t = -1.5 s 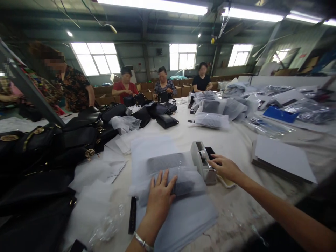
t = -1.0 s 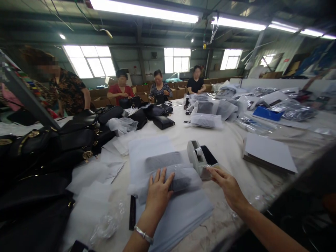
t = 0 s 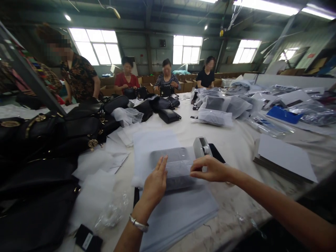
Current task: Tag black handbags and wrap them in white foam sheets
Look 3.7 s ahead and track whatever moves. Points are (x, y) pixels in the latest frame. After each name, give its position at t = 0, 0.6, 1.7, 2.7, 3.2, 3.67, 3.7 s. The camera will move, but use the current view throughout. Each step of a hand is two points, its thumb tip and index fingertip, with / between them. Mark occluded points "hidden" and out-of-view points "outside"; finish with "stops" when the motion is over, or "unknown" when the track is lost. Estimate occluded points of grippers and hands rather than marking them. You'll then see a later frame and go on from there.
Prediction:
foam-wrapped black handbag: (173, 169) (174, 171) (175, 168) (182, 122) hidden hidden hidden
black handbag with gold charm: hidden hidden hidden hidden (118, 137) (113, 148) (113, 148)
strip of clear tape: (188, 170) (161, 163) hidden hidden hidden hidden hidden
left hand: (165, 171)/(167, 156) (156, 175)/(157, 156) (182, 158)/(183, 150) (170, 121)/(167, 120) (155, 140)/(154, 130) (118, 136)/(112, 131) (117, 138)/(112, 133)
right hand: (193, 175)/(193, 177) (164, 169)/(168, 161) (190, 189)/(183, 171) (193, 125)/(188, 117) unknown

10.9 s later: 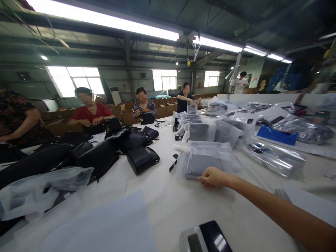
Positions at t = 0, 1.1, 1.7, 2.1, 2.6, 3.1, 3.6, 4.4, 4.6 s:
foam-wrapped black handbag: (206, 162) (195, 151) stops
right hand: (196, 179)/(205, 187) (200, 189)/(198, 188) unknown

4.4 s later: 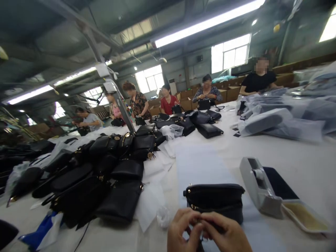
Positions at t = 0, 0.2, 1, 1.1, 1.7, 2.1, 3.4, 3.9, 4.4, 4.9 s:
black handbag with gold charm: (215, 202) (215, 202) (211, 199) (211, 199) (222, 202) (225, 201) (226, 200) (225, 198) (223, 197) (228, 202)
black hang tag with string: (198, 245) hidden hidden hidden hidden hidden hidden hidden hidden (209, 220)

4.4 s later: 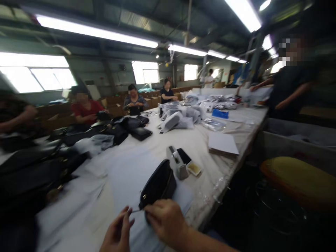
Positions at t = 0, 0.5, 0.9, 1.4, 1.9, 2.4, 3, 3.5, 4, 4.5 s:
black handbag with gold charm: (159, 187) (162, 189) (162, 189) (162, 189) (162, 189) (162, 189) (162, 189) (162, 189) (162, 189) (157, 202)
black hang tag with string: hidden (150, 220) (151, 217) (172, 241) (169, 206) (149, 223) (148, 221) (146, 220) (145, 210) outside
right hand: (149, 219)/(144, 213) (143, 218)/(136, 209) (142, 217)/(137, 219) (156, 226)/(146, 212) (168, 209)/(167, 206) (148, 215)/(139, 206) (146, 217)/(135, 203) (147, 217)/(134, 205) (152, 201)/(143, 185) (156, 197)/(149, 184)

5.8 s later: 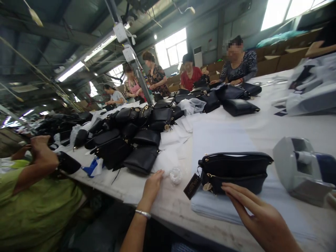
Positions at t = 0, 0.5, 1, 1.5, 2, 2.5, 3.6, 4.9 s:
small white foam sheet: (165, 162) (199, 180) (254, 205) (218, 194) (216, 190) (212, 194) (203, 198) (204, 188)
left hand: (160, 177)/(165, 171) (173, 183)/(171, 176) (213, 188)/(207, 182) (208, 190)/(206, 184) (203, 191)/(201, 181) (208, 190)/(212, 190) (201, 189)/(205, 187) (203, 201)/(199, 179)
right hand: (231, 199)/(223, 188) (223, 194)/(219, 172) (266, 210)/(265, 209) (221, 189)/(214, 188) (212, 186)/(208, 184) (212, 189)/(211, 191) (207, 189)/(208, 191) (204, 185)/(206, 193)

